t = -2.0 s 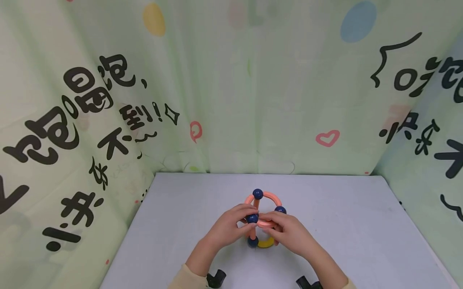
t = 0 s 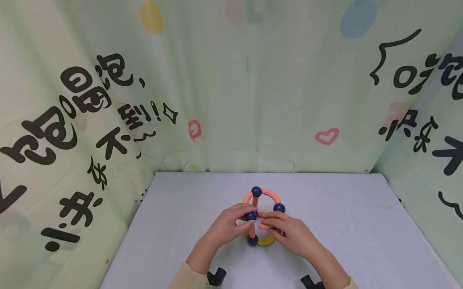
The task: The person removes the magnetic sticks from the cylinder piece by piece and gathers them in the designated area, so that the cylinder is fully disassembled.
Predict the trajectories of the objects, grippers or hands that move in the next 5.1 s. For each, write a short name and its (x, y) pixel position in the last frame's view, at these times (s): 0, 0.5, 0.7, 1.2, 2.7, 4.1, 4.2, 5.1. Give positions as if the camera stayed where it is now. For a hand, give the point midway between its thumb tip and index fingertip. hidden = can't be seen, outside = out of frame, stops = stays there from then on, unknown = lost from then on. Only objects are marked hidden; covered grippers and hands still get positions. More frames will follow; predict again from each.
magnetic stick-and-ball cylinder frame: (260, 217) (261, 217) (261, 216) (260, 217) (259, 215) (255, 211) stops
curved pink magnetic stick: (266, 226) (267, 225) (269, 224) (269, 223) (266, 222) (254, 219) stops
dark blue magnetic ball: (279, 209) (279, 209) (279, 209) (279, 208) (277, 210) (269, 214) stops
straight pink magnetic stick: (277, 223) (277, 223) (277, 223) (277, 222) (276, 222) (268, 225) stops
left hand: (262, 214) (262, 215) (262, 214) (253, 208) (259, 232) (243, 214) (240, 212) (268, 218)
right hand: (269, 225) (274, 219) (283, 206) (280, 202) (280, 205) (274, 209) stops

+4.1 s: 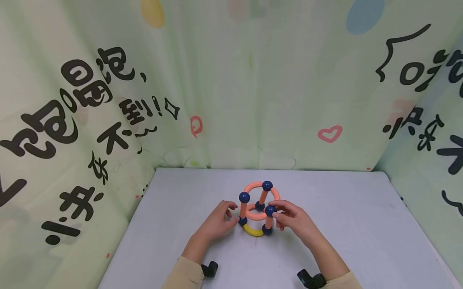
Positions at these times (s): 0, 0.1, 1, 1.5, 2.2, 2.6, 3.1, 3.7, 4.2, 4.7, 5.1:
curved pink magnetic stick: (255, 216) (255, 216) (257, 216) (258, 215) (254, 215) (244, 216) (228, 212) (223, 210) (223, 210) (221, 206) (221, 206)
left hand: (244, 211) (242, 209) (270, 215) (270, 216) (267, 215) (257, 217) (240, 212) (233, 209) (233, 208) (233, 193) (257, 201)

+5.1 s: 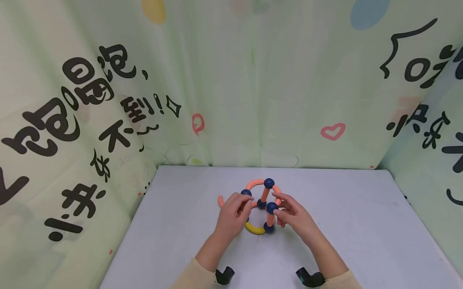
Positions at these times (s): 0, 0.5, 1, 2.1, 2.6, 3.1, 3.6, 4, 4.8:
left hand: (258, 200) (278, 206) stops
right hand: (277, 200) (279, 199) (279, 199) (282, 191) (282, 192) (280, 196) (280, 196) (281, 196) (277, 203)

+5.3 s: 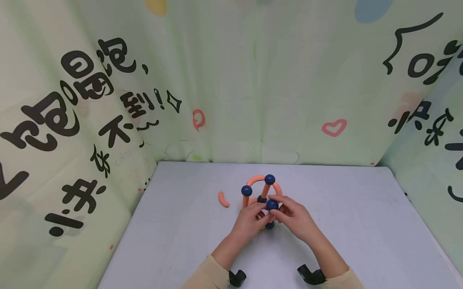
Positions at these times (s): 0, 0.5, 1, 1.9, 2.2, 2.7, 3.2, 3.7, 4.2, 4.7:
dark blue magnetic ball: (272, 206) (272, 205) (271, 205) (283, 199) (293, 196) (307, 201) stops
left hand: (279, 209) (280, 210) (280, 210) (279, 213) (279, 215) (277, 218) stops
right hand: (274, 203) (274, 203) (274, 202) (286, 196) (297, 194) (310, 197) (314, 200) (315, 198) (314, 192) (280, 209)

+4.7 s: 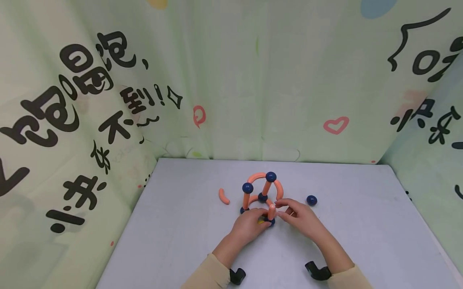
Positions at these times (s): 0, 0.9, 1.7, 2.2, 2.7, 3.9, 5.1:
straight pink magnetic stick: (272, 211) (272, 211) (273, 211) (295, 204) (322, 200) (324, 211) (324, 210)
left hand: (277, 217) (276, 216) (276, 216) (276, 217) (276, 218) (271, 202) (258, 183)
right hand: (281, 207) (275, 210) (276, 209) (297, 202) (325, 195) (327, 204) (327, 204)

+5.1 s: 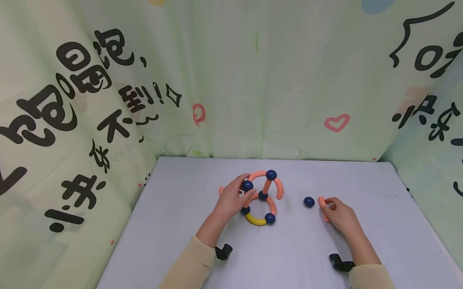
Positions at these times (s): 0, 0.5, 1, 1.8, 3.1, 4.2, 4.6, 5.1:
curved pink magnetic stick: (280, 188) (280, 188) (280, 188) (280, 189) (281, 192) (335, 197) (340, 205) (340, 210)
right hand: (328, 203) (328, 200) (319, 184) (281, 180) (281, 182) (333, 182) (339, 190) (339, 196)

